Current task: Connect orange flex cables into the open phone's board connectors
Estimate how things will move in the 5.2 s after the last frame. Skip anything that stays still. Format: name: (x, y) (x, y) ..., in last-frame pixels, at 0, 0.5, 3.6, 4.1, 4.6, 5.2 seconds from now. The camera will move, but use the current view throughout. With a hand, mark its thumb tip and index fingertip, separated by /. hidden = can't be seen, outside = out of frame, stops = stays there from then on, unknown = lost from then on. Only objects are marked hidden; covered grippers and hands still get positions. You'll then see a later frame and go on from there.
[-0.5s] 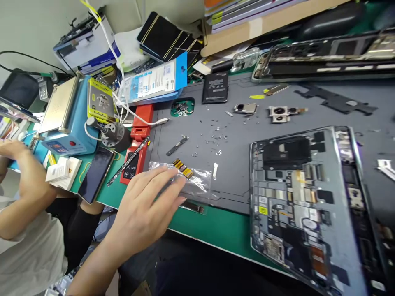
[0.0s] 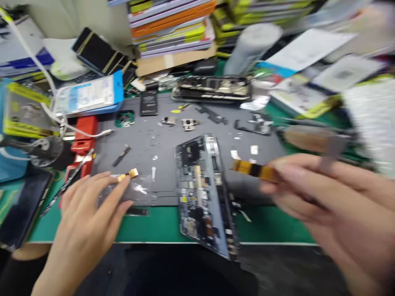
orange flex cable: hidden hidden hidden (264, 171) (255, 169) (243, 167)
metal tweezers: hidden hidden hidden (321, 166) (302, 165) (279, 164)
left hand: (124, 197)/(133, 180) (224, 198)/(220, 181) (209, 192)/(207, 171) (215, 197)/(209, 170) (219, 200)/(210, 170) (205, 188)/(209, 166)

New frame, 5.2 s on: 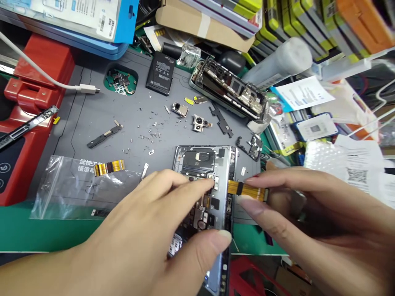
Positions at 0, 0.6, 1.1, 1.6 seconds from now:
metal tweezers: (295, 202) (289, 206) (302, 213) (302, 216)
left hand: (220, 219)/(216, 182) (238, 204)/(209, 178) (236, 203)/(218, 180) (244, 210)/(221, 182)
right hand: (239, 196)/(241, 184) (246, 204)/(249, 182) (244, 200)/(241, 185) (244, 201)/(238, 183)

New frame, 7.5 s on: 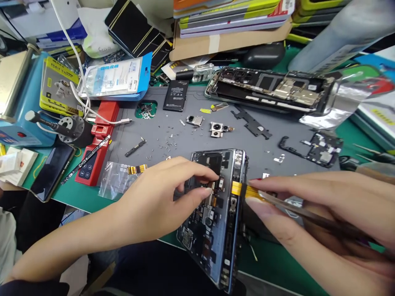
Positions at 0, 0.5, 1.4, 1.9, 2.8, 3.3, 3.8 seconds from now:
metal tweezers: (312, 217) (317, 221) (305, 216) (302, 222) (301, 221) (286, 216) (331, 233)
left hand: (204, 188)/(215, 181) (210, 191)/(218, 178) (212, 192)/(214, 174) (215, 191)/(222, 175) (220, 190)/(219, 177) (211, 185)/(209, 173) (207, 187)/(207, 173)
right hand: (263, 204)/(260, 189) (254, 204)/(255, 185) (255, 201)/(246, 187) (267, 218)/(259, 190) (264, 209)/(257, 188) (252, 202)/(240, 188) (273, 211)/(263, 191)

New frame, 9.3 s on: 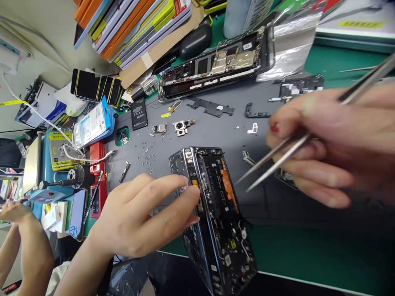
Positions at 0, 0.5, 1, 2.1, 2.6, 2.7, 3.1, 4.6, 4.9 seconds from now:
metal tweezers: hidden hidden (255, 122) hidden hidden (228, 129) (242, 125) hidden hidden
left hand: (191, 210)/(191, 193) (192, 214)/(194, 193) (195, 221)/(194, 194) (194, 219)/(193, 192) (183, 206)/(181, 186) (179, 199)/(178, 186) (178, 195)/(185, 192) (178, 197)/(181, 191) (177, 195)/(182, 190)

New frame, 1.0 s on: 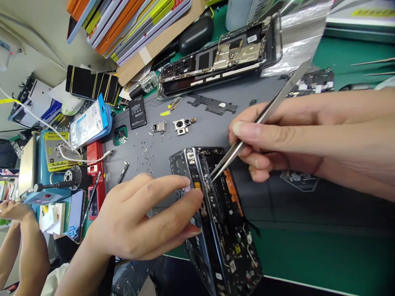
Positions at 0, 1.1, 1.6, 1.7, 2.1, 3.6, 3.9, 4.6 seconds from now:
metal tweezers: (260, 120) hidden hidden (232, 129) (245, 124) hidden hidden hidden
left hand: (198, 228)/(196, 198) (197, 225)/(195, 196) (184, 210)/(183, 189) (180, 202)/(179, 188) (179, 198)/(186, 195) (178, 200)/(181, 194) (178, 198)/(183, 192) (178, 194)/(182, 185)

